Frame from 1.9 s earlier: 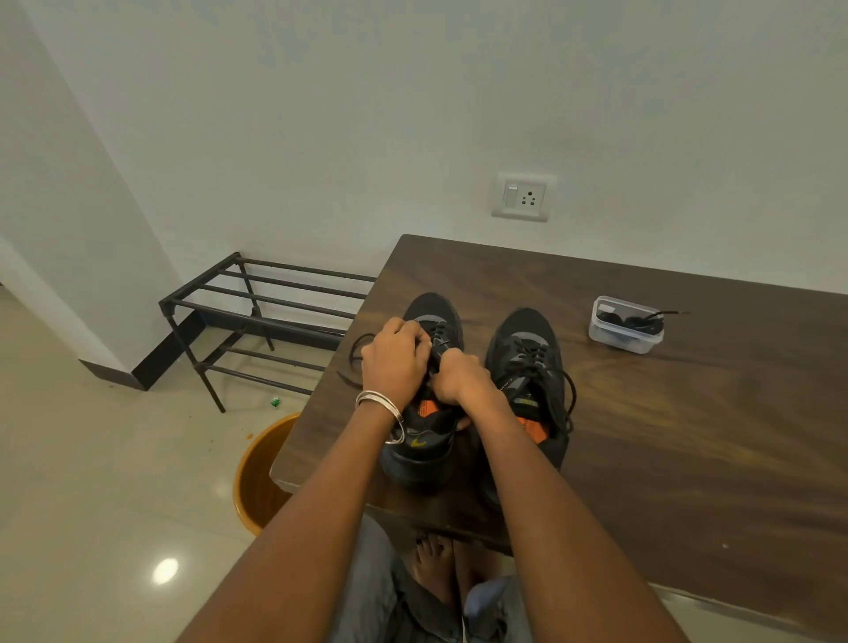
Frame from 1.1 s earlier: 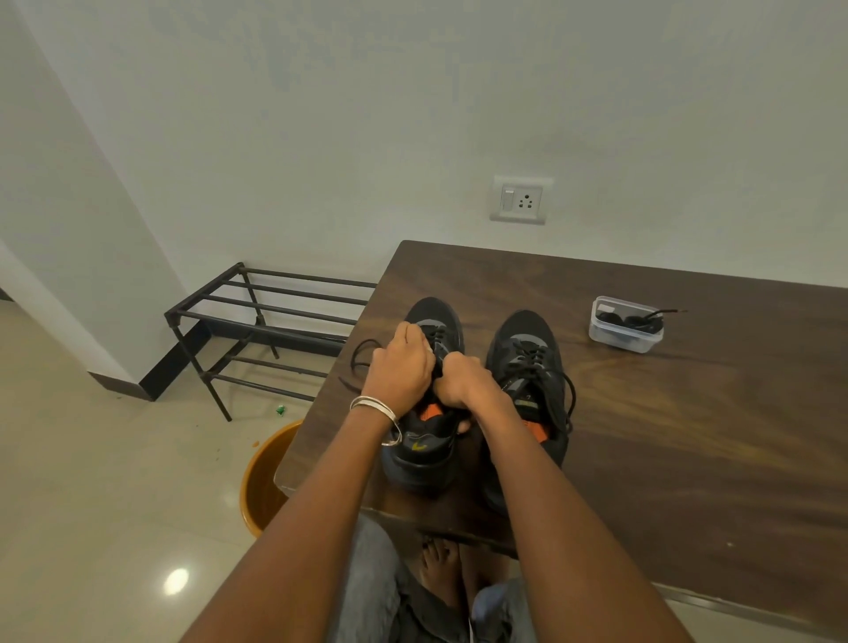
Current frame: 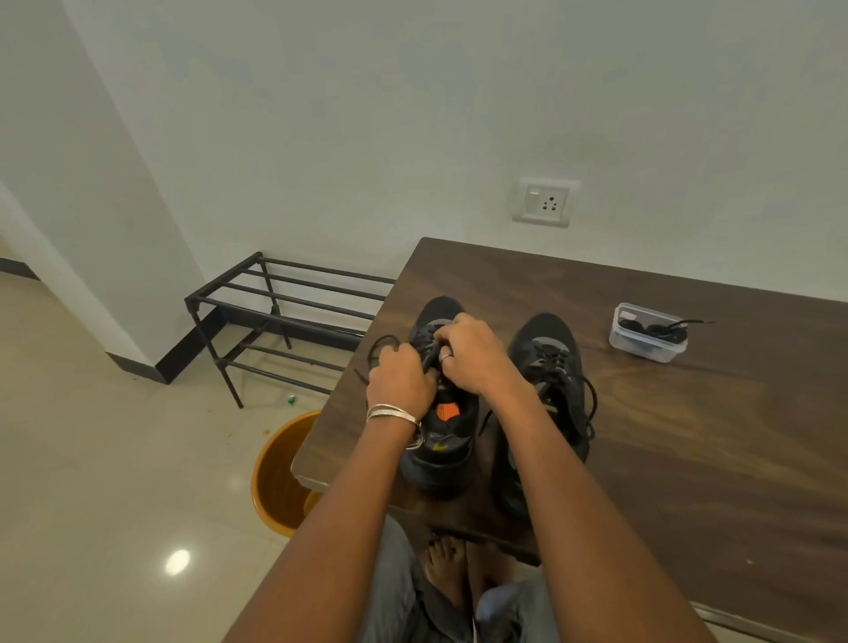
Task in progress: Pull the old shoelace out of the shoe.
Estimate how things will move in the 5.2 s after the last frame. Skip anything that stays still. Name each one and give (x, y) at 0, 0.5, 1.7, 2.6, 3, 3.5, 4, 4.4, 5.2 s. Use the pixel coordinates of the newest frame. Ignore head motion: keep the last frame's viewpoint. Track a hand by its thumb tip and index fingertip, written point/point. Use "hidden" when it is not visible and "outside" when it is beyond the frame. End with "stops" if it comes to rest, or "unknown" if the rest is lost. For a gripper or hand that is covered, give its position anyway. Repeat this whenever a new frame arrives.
black shoelace: (429, 347) (428, 339) (461, 330) (462, 328) (442, 329) (445, 325) (434, 340) (471, 338) (453, 334)
left hand: (431, 363)/(411, 358) (422, 354)/(409, 359) (422, 359)/(413, 365) (425, 360)/(412, 363) (423, 359)/(410, 362) (424, 360)/(411, 363) (424, 358)/(412, 361) (423, 359)/(411, 365) (447, 333)/(452, 326)
right hand: (445, 347)/(440, 344) (443, 337)/(444, 339) (475, 303)/(474, 304) (459, 291)/(454, 284) (455, 318)/(459, 337) (444, 311)/(445, 305) (450, 337)/(456, 350) (494, 328)/(485, 332) (449, 370)/(464, 355)

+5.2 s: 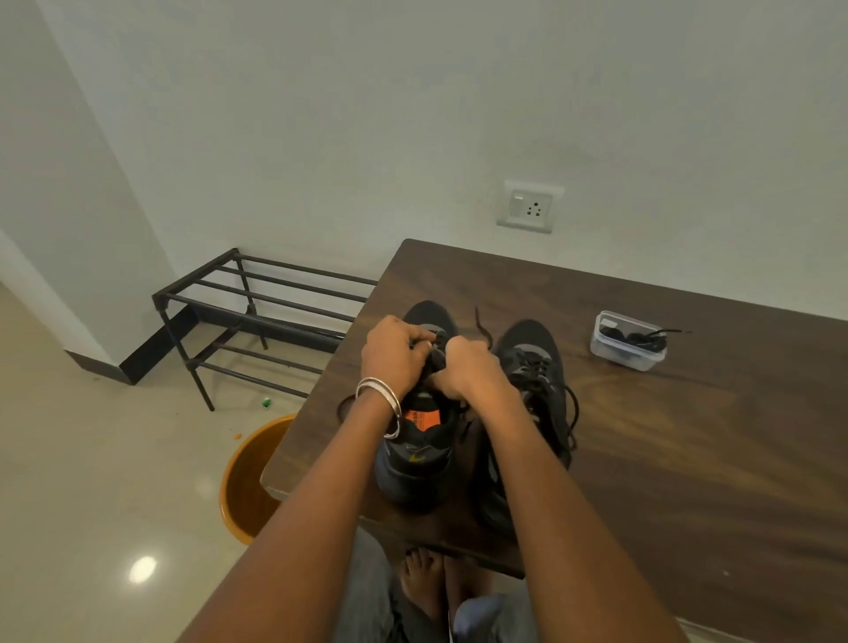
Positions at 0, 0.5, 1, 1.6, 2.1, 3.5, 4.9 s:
black shoelace: (435, 339) (442, 342) (405, 342) (436, 343) (396, 335) (411, 329) (407, 337)
left hand: (428, 339)/(434, 332) (427, 338)/(428, 338) (373, 332)/(374, 327) (430, 339)/(426, 343) (355, 321)/(358, 326) (379, 305)/(390, 311) (393, 287)/(396, 314)
right hand: (430, 377)/(446, 361) (443, 379)/(448, 387) (440, 382)/(447, 383) (436, 382)/(446, 385) (434, 381)/(445, 384) stops

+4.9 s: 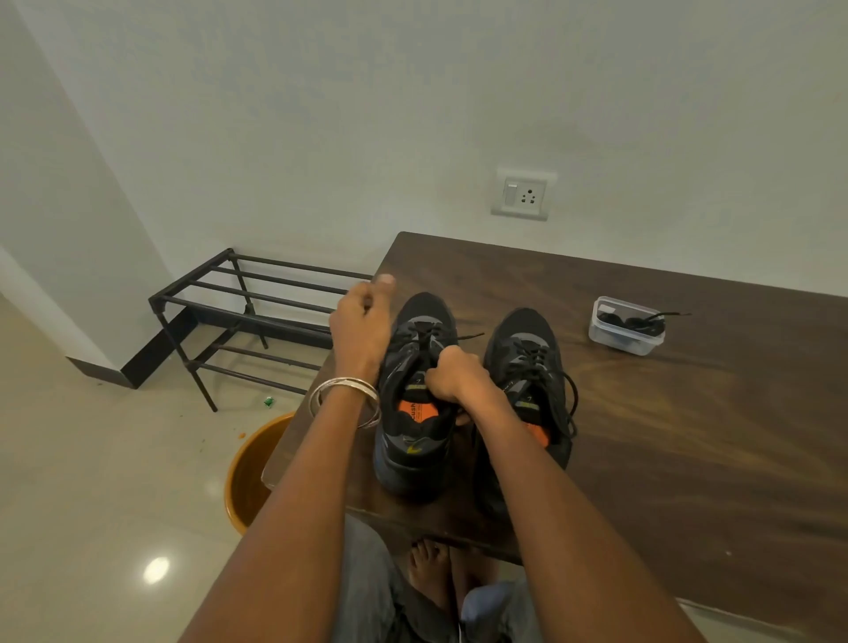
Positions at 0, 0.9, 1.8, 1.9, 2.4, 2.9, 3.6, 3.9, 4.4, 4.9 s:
black shoelace: (403, 329) (403, 328) (431, 333) (431, 335) (381, 350) (422, 329) (407, 333) (433, 332) (423, 322) (416, 329)
left hand: (387, 279)/(390, 306) (382, 324)/(395, 328) (425, 334)/(420, 337) (421, 330)/(418, 336) (365, 333)/(368, 355) (431, 369)/(405, 347) (407, 348)/(391, 339) stops
right hand: (427, 372)/(437, 376) (426, 372)/(438, 371) (431, 375)/(442, 382) (429, 375)/(443, 378) (429, 373)/(441, 375) (432, 314)/(423, 320) (423, 328)/(421, 335) (460, 323)/(455, 320) (438, 307)/(438, 307) (420, 337)/(423, 333)

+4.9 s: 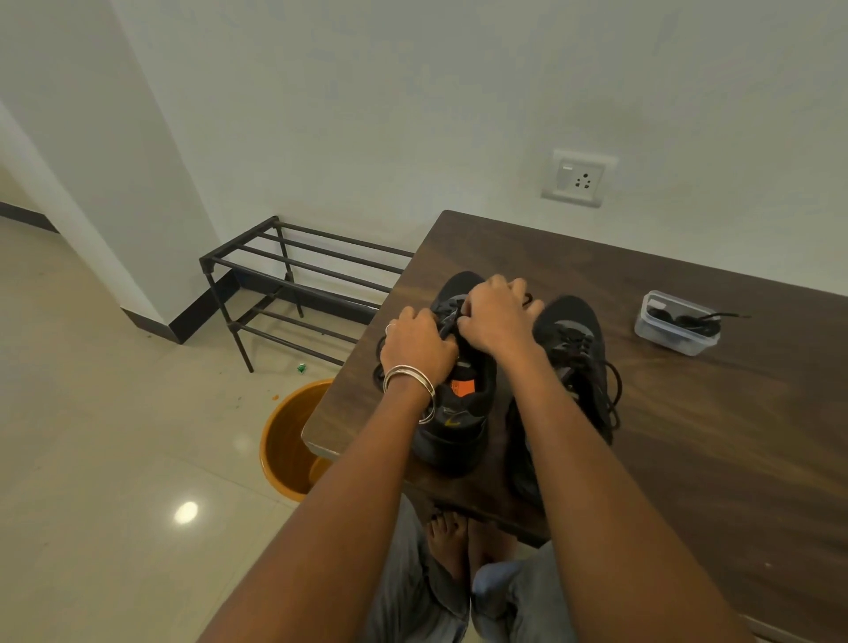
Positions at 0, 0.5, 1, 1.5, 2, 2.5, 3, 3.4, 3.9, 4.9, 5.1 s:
black shoelace: (460, 308) (489, 290) (454, 312) (485, 283) (458, 307) (479, 292) (454, 308) (472, 317) (500, 309) (459, 305) (451, 304)
left hand: (451, 329)/(433, 318) (449, 327)/(433, 319) (450, 331)/(433, 321) (449, 327)/(433, 318) (449, 329)/(433, 317) (449, 327)/(433, 316) (448, 330)/(436, 308) (451, 329)/(442, 309) (461, 318)/(450, 314) (447, 287)/(439, 297) (435, 288)/(435, 295)
right hand: (462, 316)/(465, 312) (524, 270)/(510, 273) (457, 311)/(461, 320) (517, 258)/(504, 259) (461, 316)/(466, 310) (507, 275)/(494, 280) (467, 312)/(467, 319) (486, 304)/(478, 307) (516, 282)/(508, 262) (476, 344)/(479, 354) (479, 344)/(480, 357)

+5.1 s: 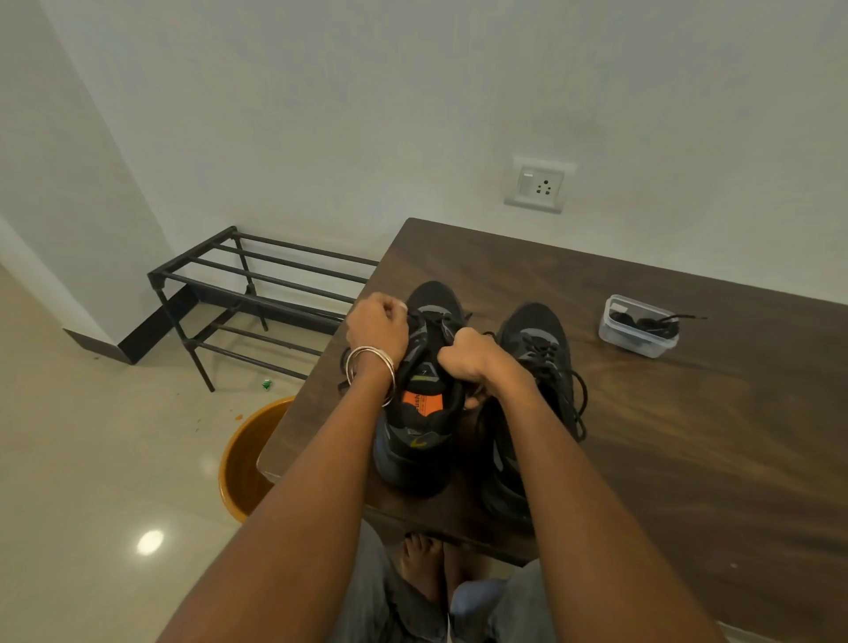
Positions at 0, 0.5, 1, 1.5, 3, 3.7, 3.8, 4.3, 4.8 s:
black shoelace: (415, 316) (432, 318) (435, 320) (395, 308) (435, 320) (406, 312) (430, 314) (433, 318) (414, 309)
left hand: (398, 299)/(399, 306) (418, 300)/(414, 310) (431, 314)/(431, 309) (358, 287)/(363, 292) (426, 312)/(423, 319) (396, 280)/(396, 272) (428, 308)/(427, 296) (424, 299)/(410, 299) (408, 290)/(413, 279)
right hand: (444, 357)/(446, 369) (442, 355)/(447, 361) (440, 355)/(449, 357) (439, 356)/(445, 358) (440, 351)/(471, 328) (444, 352)/(452, 353) stops

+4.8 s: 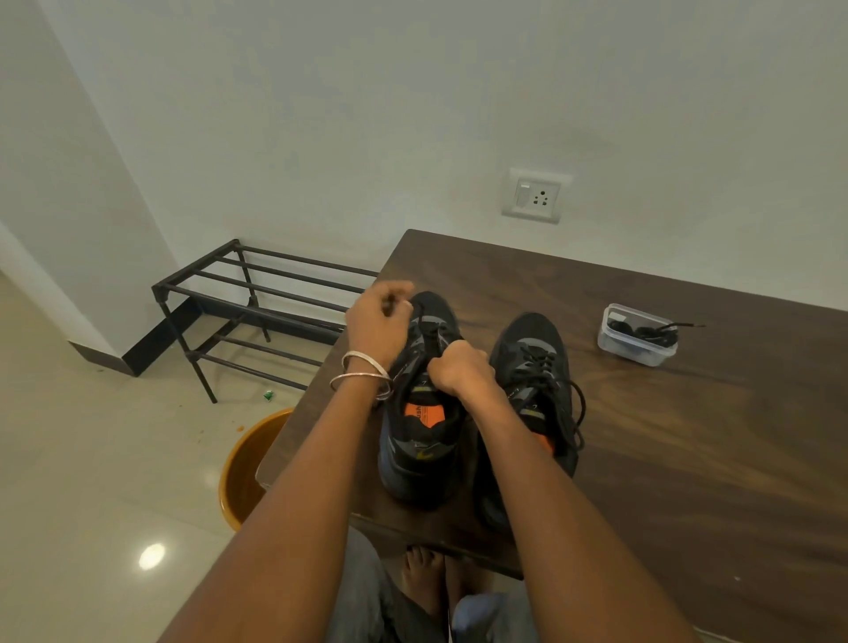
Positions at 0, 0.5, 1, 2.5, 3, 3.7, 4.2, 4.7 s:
black shoelace: (411, 320) (428, 323) (359, 368) (395, 320) (391, 332) (406, 327) stops
left hand: (405, 301)/(410, 290) (430, 326)/(427, 303) (425, 319)/(418, 314) (388, 323)/(399, 331) (367, 306)/(364, 327) (411, 343)/(400, 349) (403, 342)/(392, 344) (406, 343)/(395, 344)
right hand: (438, 359)/(446, 364) (435, 361)/(447, 362) (436, 361)/(442, 368) (430, 359)/(440, 362) (445, 306)/(458, 319) (428, 321)/(424, 333) (431, 312)/(433, 316) (423, 326)/(423, 324)

